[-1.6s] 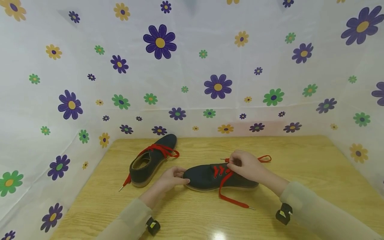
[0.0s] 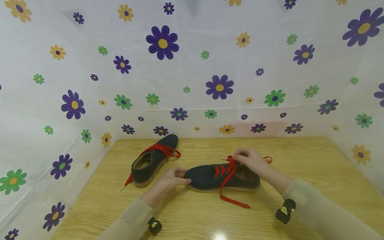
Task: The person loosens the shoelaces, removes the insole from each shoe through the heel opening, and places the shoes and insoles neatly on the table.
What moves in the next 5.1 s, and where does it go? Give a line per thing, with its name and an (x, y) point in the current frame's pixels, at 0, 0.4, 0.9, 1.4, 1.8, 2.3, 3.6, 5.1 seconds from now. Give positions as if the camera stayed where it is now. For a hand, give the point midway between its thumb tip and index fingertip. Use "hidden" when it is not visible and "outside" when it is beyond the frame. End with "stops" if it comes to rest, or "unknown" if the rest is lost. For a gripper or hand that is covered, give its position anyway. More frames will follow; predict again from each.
right hand: (224, 155) (227, 150) (222, 159) (223, 155) (229, 146) (223, 159) stops

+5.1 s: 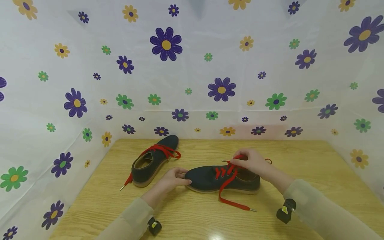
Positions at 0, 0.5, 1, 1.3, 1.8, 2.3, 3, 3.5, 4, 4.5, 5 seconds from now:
red shoelace: (232, 171) (234, 169) (235, 168) (235, 169) (234, 170) (235, 167) (237, 165) (235, 169) (234, 172) (234, 172) (233, 169)
right hand: (223, 158) (226, 154) (232, 149) (223, 156) (224, 158) (232, 148) (236, 140) (225, 153) (225, 163) (225, 165) (227, 153)

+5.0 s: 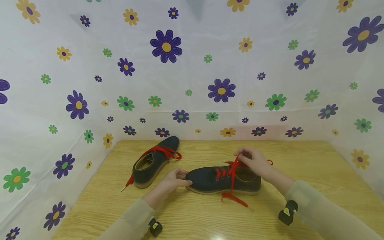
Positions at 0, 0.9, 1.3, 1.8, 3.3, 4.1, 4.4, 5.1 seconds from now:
right hand: (227, 154) (227, 155) (228, 158) (235, 152) (233, 155) (233, 156) (229, 158) (228, 158)

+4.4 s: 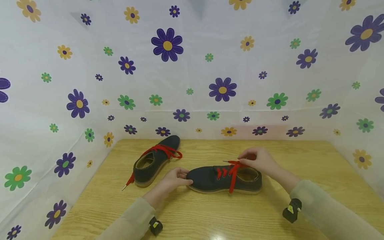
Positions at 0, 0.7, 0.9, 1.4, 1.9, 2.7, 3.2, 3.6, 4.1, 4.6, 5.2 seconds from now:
right hand: (230, 157) (229, 158) (232, 154) (239, 145) (246, 138) (252, 144) (251, 147) (249, 147) (239, 151) (236, 158) (235, 168)

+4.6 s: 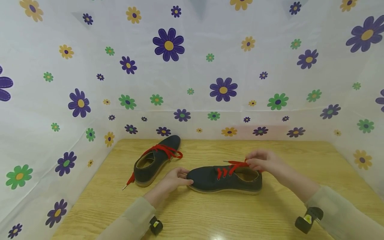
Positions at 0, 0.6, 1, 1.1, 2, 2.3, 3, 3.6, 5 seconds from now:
right hand: (237, 158) (236, 168) (236, 172) (235, 173) (234, 176) (233, 175) (233, 169) (233, 163) (242, 163)

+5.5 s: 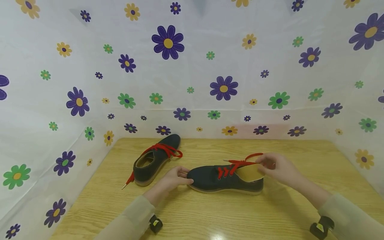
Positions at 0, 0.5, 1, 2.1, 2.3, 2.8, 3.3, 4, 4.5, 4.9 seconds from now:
tan insole: (248, 173) (248, 173) (248, 173) (248, 173) (248, 173) (248, 173) (252, 170) (253, 170) (256, 169) (258, 168)
right hand: (246, 164) (248, 166) (248, 168) (249, 170) (249, 170) (250, 168) (256, 165) (259, 165) (263, 163) (266, 162)

